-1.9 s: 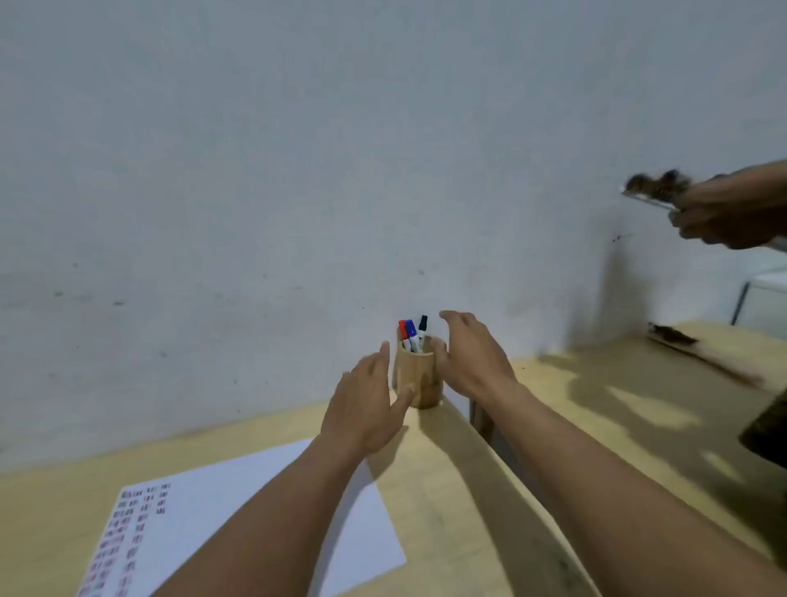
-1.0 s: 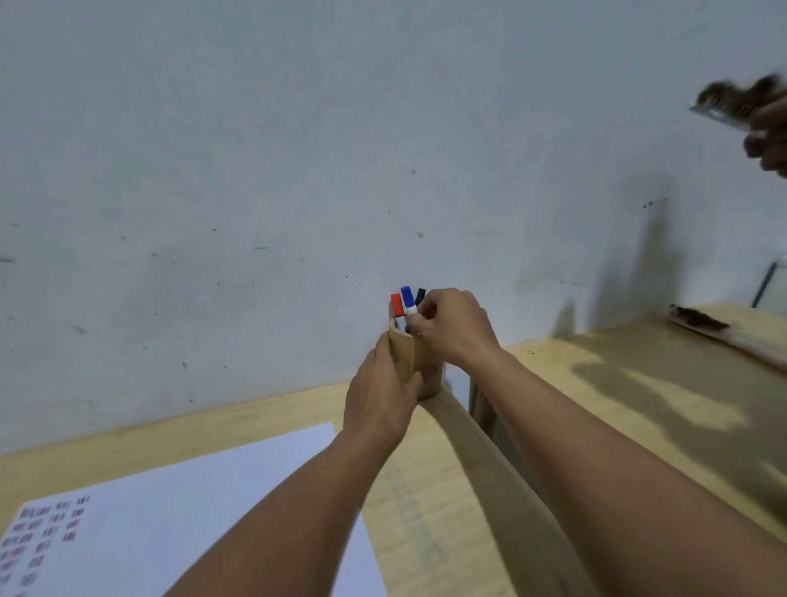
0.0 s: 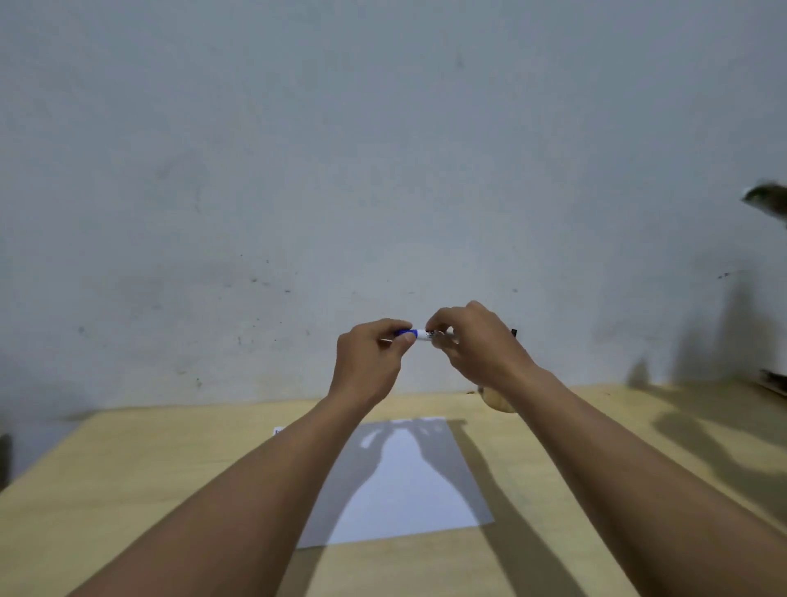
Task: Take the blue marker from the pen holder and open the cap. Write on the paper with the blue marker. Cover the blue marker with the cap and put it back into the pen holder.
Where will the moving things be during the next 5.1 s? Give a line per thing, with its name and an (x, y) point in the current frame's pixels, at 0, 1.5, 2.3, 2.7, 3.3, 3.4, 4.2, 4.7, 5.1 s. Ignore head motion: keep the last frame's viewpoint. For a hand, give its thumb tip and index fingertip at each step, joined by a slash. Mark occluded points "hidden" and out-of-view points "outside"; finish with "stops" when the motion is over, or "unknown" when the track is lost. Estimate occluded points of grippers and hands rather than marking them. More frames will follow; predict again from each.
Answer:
blue marker: (427, 335) (338, 403) (331, 414) (334, 413) (342, 397) (343, 395) (381, 378) (401, 367) (465, 351)
blue marker cap: (407, 334) (254, 437) (256, 442) (256, 442) (269, 420) (271, 416) (333, 379) (375, 354) (449, 325)
left hand: (410, 332)/(413, 328) (248, 446)/(262, 439) (241, 455)/(235, 432) (242, 455)/(234, 434) (252, 425)/(261, 426) (260, 408)/(268, 409) (327, 371)/(330, 375) (367, 338)/(373, 342) (420, 323)/(434, 336)
right hand: (436, 330)/(428, 329) (314, 420)/(314, 430) (306, 433)/(314, 449) (310, 433)/(314, 449) (323, 403)/(316, 413) (323, 398)/(317, 408) (355, 370)/(354, 381) (407, 381)/(397, 367) (465, 355)/(464, 358)

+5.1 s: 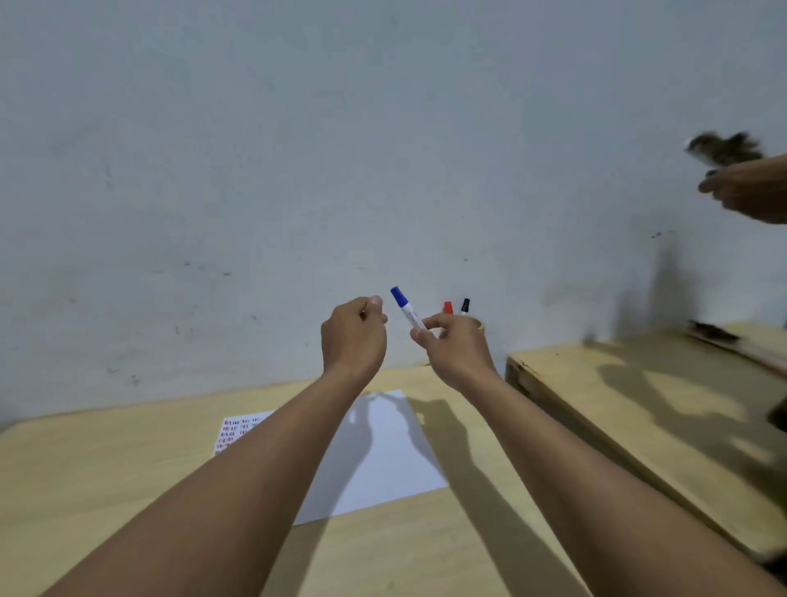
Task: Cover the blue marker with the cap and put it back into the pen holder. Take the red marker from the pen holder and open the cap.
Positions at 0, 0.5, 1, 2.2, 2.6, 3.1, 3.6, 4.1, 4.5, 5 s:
blue marker: (416, 321) (478, 292) (465, 321) hidden hidden hidden (465, 321) stops
blue marker cap: (398, 297) (489, 265) (469, 305) stops
red marker: (452, 323) (452, 323) (452, 323) (450, 319) (458, 307) (438, 289) (373, 288) (350, 303) (325, 327) (299, 379)
red marker cap: (448, 308) (448, 308) (448, 308) (448, 307) (456, 280) (417, 277) (344, 289) (296, 308) (242, 341) (218, 398)
left hand: (368, 296)/(384, 308) (467, 345)/(430, 318) (470, 354)/(457, 339) (447, 367)/(455, 343) (449, 369)/(446, 346) (390, 306)/(390, 294) (331, 285)/(341, 284) (296, 308)/(301, 304) (234, 333)/(240, 342) (187, 433)/(195, 428)
right hand: (415, 325)/(415, 329) (476, 286)/(478, 284) (468, 316)/(476, 315) (452, 315)/(454, 324) (458, 288)/(459, 294) (432, 285)/(431, 281) (371, 276)/(382, 291) (319, 302)/(308, 312) (291, 339)/(280, 344) (266, 398)/(265, 405)

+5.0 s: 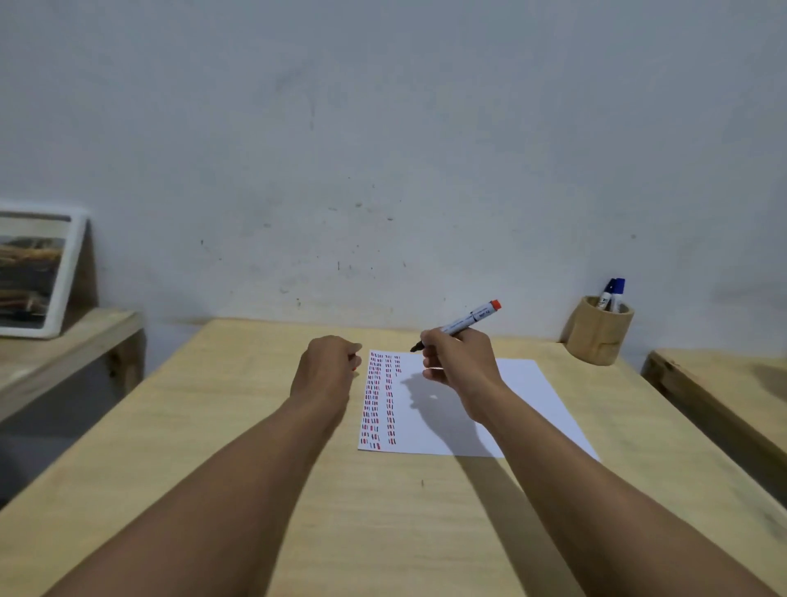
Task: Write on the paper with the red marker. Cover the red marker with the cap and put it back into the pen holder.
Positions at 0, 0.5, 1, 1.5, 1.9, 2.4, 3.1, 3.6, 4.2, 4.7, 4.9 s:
red marker: (457, 326) (436, 337) (431, 346) (431, 347) (450, 327) (465, 320) (511, 301) (507, 300) (586, 298) (635, 273) (616, 293)
red marker cap: (384, 329) (354, 365) (354, 365) (354, 365) (367, 350) (386, 328) (459, 298) (482, 288) (586, 258) (651, 244) (626, 265)
left hand: (349, 354)/(351, 352) (341, 375)/(327, 357) (345, 379)/(332, 357) (345, 380)/(332, 357) (358, 350)/(346, 329) (378, 318)/(385, 320) (451, 289)/(453, 291) (471, 270)/(478, 273) (547, 258)/(562, 262) (606, 330)/(575, 304) (603, 346)/(590, 319)
right hand: (427, 337)/(425, 343) (414, 348)/(417, 353) (411, 358)/(414, 374) (408, 359)/(414, 375) (422, 332)/(426, 341) (446, 319)/(439, 327) (489, 291)/(485, 302) (517, 304)/(505, 302) (582, 296)/(583, 315) (632, 270)/(633, 265) (613, 286)/(613, 289)

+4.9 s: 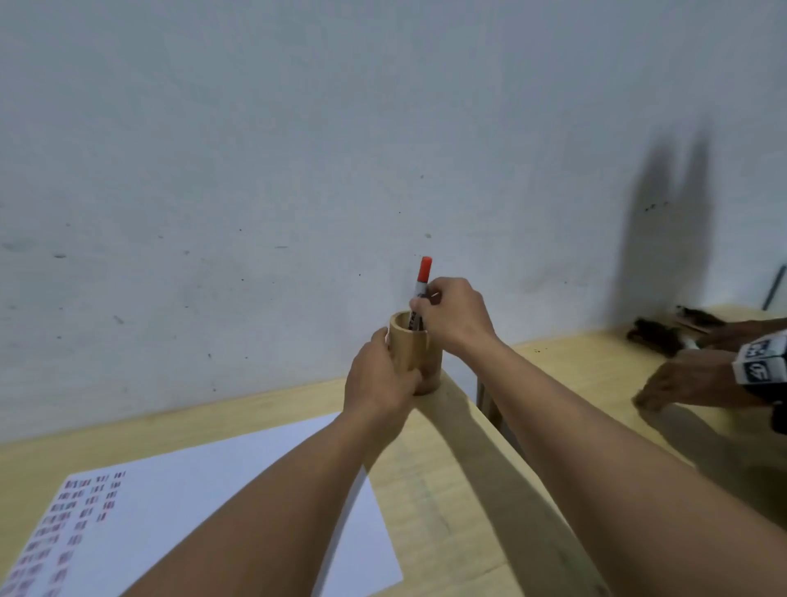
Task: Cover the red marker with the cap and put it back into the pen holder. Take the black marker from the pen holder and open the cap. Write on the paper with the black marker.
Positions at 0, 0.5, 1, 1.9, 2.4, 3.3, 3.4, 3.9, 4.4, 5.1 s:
red marker: (418, 305) (400, 320) stops
red marker cap: (424, 270) (397, 301) stops
black marker: (413, 315) (413, 315) (416, 314) (414, 261) (284, 294) (166, 320) (149, 334) (108, 413) (150, 430) (146, 462)
black marker cap: (417, 295) (417, 295) (417, 295) (408, 213) (262, 292) (57, 326) (21, 331) outside outside outside
left hand: (416, 373)/(401, 341) (429, 372)/(406, 344) (429, 365)/(401, 334) (380, 347)/(338, 310) (242, 282)/(258, 282) (28, 314)/(54, 327) outside/(20, 339) outside outside outside
right hand: (414, 297)/(416, 300) (437, 299)/(428, 297) (426, 296)/(421, 298) (410, 223)/(412, 221) (286, 288)/(276, 286) (93, 300)/(72, 323) (89, 314)/(69, 335) (39, 427)/(29, 449) (102, 458)/(107, 475) (110, 489)/(115, 528)

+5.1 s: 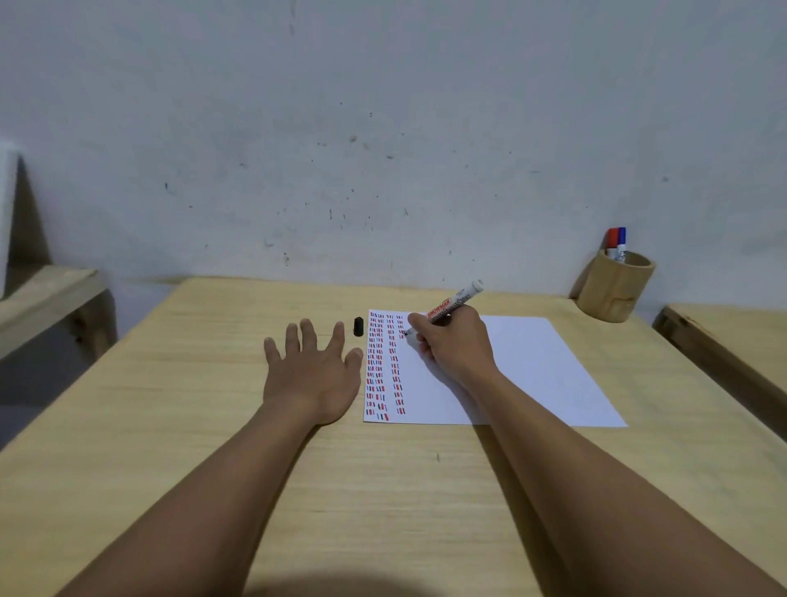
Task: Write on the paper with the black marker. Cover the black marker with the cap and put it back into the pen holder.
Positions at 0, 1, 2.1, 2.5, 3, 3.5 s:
black marker: (444, 308) (464, 291) (542, 264) (524, 259) (631, 257) (688, 212)
black marker cap: (359, 326) (359, 322) (473, 259) (495, 241) (629, 204) (709, 180)
left hand: (354, 347)/(337, 318) (364, 322)/(356, 299) (463, 256)/(476, 243) (487, 225)/(491, 218) (578, 222)/(581, 221) (643, 292)/(612, 258)
right hand: (417, 320)/(425, 342) (433, 290)/(431, 305) (506, 250)/(499, 258) (526, 259)/(510, 260) (626, 242)/(624, 264) (698, 202)/(696, 200)

